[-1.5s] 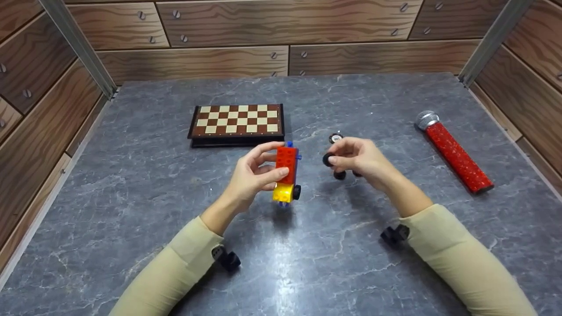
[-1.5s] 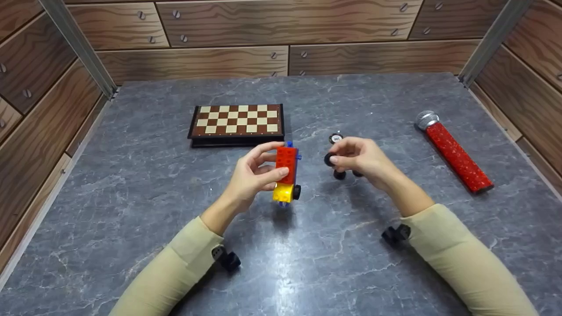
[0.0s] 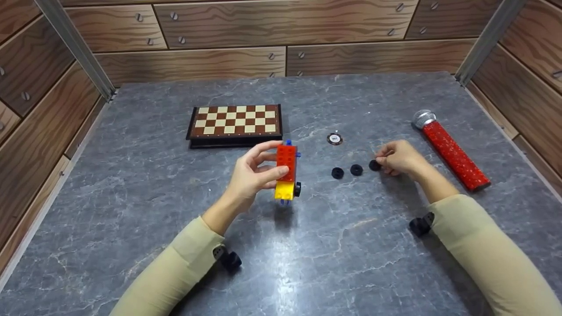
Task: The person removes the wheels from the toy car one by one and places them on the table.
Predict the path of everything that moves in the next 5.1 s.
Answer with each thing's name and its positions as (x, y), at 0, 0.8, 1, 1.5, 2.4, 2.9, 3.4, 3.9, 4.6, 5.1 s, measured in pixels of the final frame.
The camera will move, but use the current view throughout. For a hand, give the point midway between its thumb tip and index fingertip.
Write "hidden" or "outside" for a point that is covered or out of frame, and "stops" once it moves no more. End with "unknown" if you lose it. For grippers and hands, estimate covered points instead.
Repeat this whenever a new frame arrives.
red, yellow and blue toy car: (285, 173) (284, 170) (282, 168) (280, 166) (278, 162) (279, 164) stops
black toy wheel: (298, 189) (296, 186) (295, 184) (294, 182) (292, 178) (294, 180) (295, 180) (294, 180) (293, 183) (293, 186)
left hand: (292, 159) (290, 156) (287, 155) (285, 153) (280, 150) (283, 151) (284, 151) (282, 150) (284, 151) (286, 153)
right hand: (381, 165) (363, 163) (354, 165) (330, 172) (300, 181) (300, 185) (302, 184) (300, 184) (299, 188) (298, 191)

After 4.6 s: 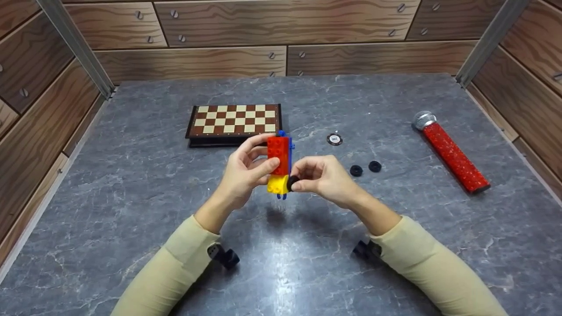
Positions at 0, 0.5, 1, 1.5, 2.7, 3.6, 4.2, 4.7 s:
black toy wheel: (292, 183) (292, 186) (291, 187) (293, 182) (341, 158) (392, 158) (395, 165) hidden
right hand: (298, 188) (298, 192) (298, 191) (300, 185) (347, 159) (397, 160) (402, 165) (389, 156)

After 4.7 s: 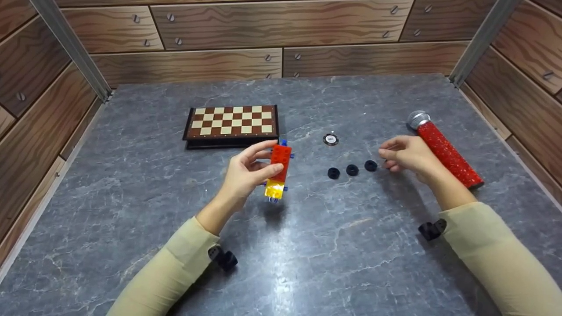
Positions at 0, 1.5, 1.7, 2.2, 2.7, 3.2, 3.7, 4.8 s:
red, yellow and blue toy car: (278, 171) (287, 178) (286, 178) (288, 171) (295, 155) (292, 155) (283, 165) (280, 175)
left hand: (287, 158) (300, 166) (300, 166) (293, 165) (286, 166) (280, 164) (270, 169) (269, 174)
right hand: (384, 155) (311, 162) (308, 162) (310, 157) (321, 146) (320, 150) (311, 164) (306, 177)

